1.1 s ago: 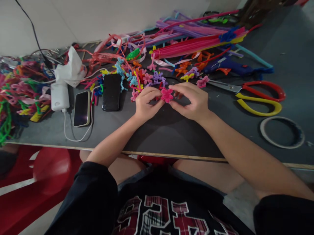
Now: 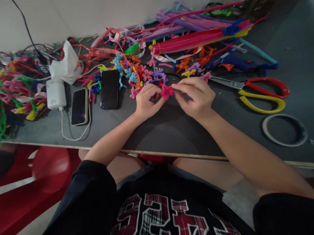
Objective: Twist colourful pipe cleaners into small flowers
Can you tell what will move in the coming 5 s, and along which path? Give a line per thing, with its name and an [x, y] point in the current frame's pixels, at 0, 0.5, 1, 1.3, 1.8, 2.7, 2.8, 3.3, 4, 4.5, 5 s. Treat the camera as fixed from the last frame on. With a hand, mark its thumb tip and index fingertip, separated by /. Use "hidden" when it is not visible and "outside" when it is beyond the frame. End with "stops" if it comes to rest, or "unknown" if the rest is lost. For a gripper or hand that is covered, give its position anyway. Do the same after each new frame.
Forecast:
hot pink pipe cleaner flower: [167, 92] [167, 92] [171, 95] [172, 91] [172, 86] [173, 88] [173, 89] [172, 90] [174, 88] [173, 91] [173, 92]
left hand: [167, 92]/[162, 98] [166, 93]/[160, 99] [172, 98]/[169, 98] [173, 99]/[169, 88] [164, 88]/[165, 91] [169, 92]/[168, 94] [170, 92]/[168, 94] [170, 93]/[169, 97] [167, 92]/[168, 91] [168, 99]/[171, 93] [167, 99]/[171, 94]
right hand: [174, 91]/[166, 88] [170, 96]/[165, 94] [166, 98]/[166, 95] [168, 95]/[170, 96] [169, 92]/[169, 92] [169, 92]/[166, 90] [169, 92]/[166, 88] [167, 93]/[167, 92] [168, 90]/[170, 87] [165, 95]/[171, 95] [166, 96]/[171, 95]

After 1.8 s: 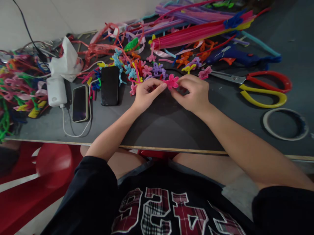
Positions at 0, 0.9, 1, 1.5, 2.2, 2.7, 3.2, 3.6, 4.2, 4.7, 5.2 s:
left hand: [164, 83]/[165, 87] [169, 87]/[168, 89] [169, 87]/[168, 90] [169, 88]/[168, 93] [167, 88]/[168, 86] [168, 95]/[171, 89] [167, 94]/[171, 89] [167, 95]/[170, 91] [165, 95]/[169, 90] [170, 90]/[170, 89] [170, 88]/[170, 89]
right hand: [169, 88]/[168, 88] [169, 87]/[166, 85] [169, 87]/[166, 84] [166, 88]/[167, 87] [168, 85]/[170, 83] [165, 90]/[171, 90] [166, 92]/[171, 91] [165, 93]/[171, 90] [164, 91]/[172, 89] [166, 87]/[173, 87] [166, 85]/[172, 88]

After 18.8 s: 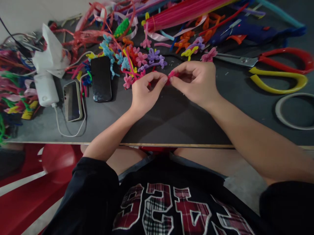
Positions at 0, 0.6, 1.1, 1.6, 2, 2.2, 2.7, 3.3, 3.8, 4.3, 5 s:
hot pink pipe cleaner flower: [172, 76] [172, 82] [172, 81] [170, 69] [175, 64] [169, 71] [169, 81] [173, 89] [167, 84] [149, 65] [181, 102]
left hand: [167, 76]/[167, 80] [166, 85]/[166, 81] [165, 83]/[167, 80] [163, 73]/[165, 75] [163, 76]/[167, 73] [166, 81]/[168, 77] [168, 89]/[169, 84] [171, 97]/[169, 89] [167, 88]/[165, 86] [155, 66]/[160, 70] [173, 97]/[177, 98]
right hand: [164, 80]/[167, 79] [162, 84]/[169, 84] [163, 83]/[167, 82] [169, 70]/[168, 67] [159, 80]/[167, 80] [158, 86]/[165, 86] [161, 87]/[166, 89] [161, 87]/[164, 88] [162, 88]/[161, 85] [178, 66]/[177, 59] [175, 68]/[171, 69]

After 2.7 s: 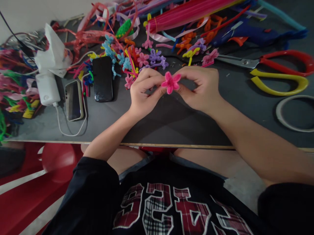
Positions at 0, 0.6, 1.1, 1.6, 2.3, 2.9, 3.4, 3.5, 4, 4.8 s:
hot pink pipe cleaner flower: [171, 82] [174, 90] [169, 85] [151, 66] [182, 103] [180, 106] stops
hot pink pipe cleaner flower: hidden hidden [159, 77] [159, 77] [159, 77] [161, 79] [167, 78] [167, 78] [173, 71] [173, 75]
left hand: [170, 89]/[170, 85] [172, 98]/[170, 89] [168, 89]/[167, 87] [157, 67]/[161, 71] [174, 98]/[178, 98] [159, 81]/[157, 80] [159, 78]/[159, 73] [159, 78]/[160, 73] [167, 77]/[164, 76] [164, 80]/[164, 79]
right hand: [163, 88]/[167, 90] [163, 88]/[165, 89] [163, 89]/[163, 86] [179, 67]/[178, 60] [177, 69]/[172, 69] [173, 71]/[168, 73] [163, 82]/[165, 81] [162, 82]/[165, 81] [169, 74]/[169, 73] [163, 78]/[170, 81]

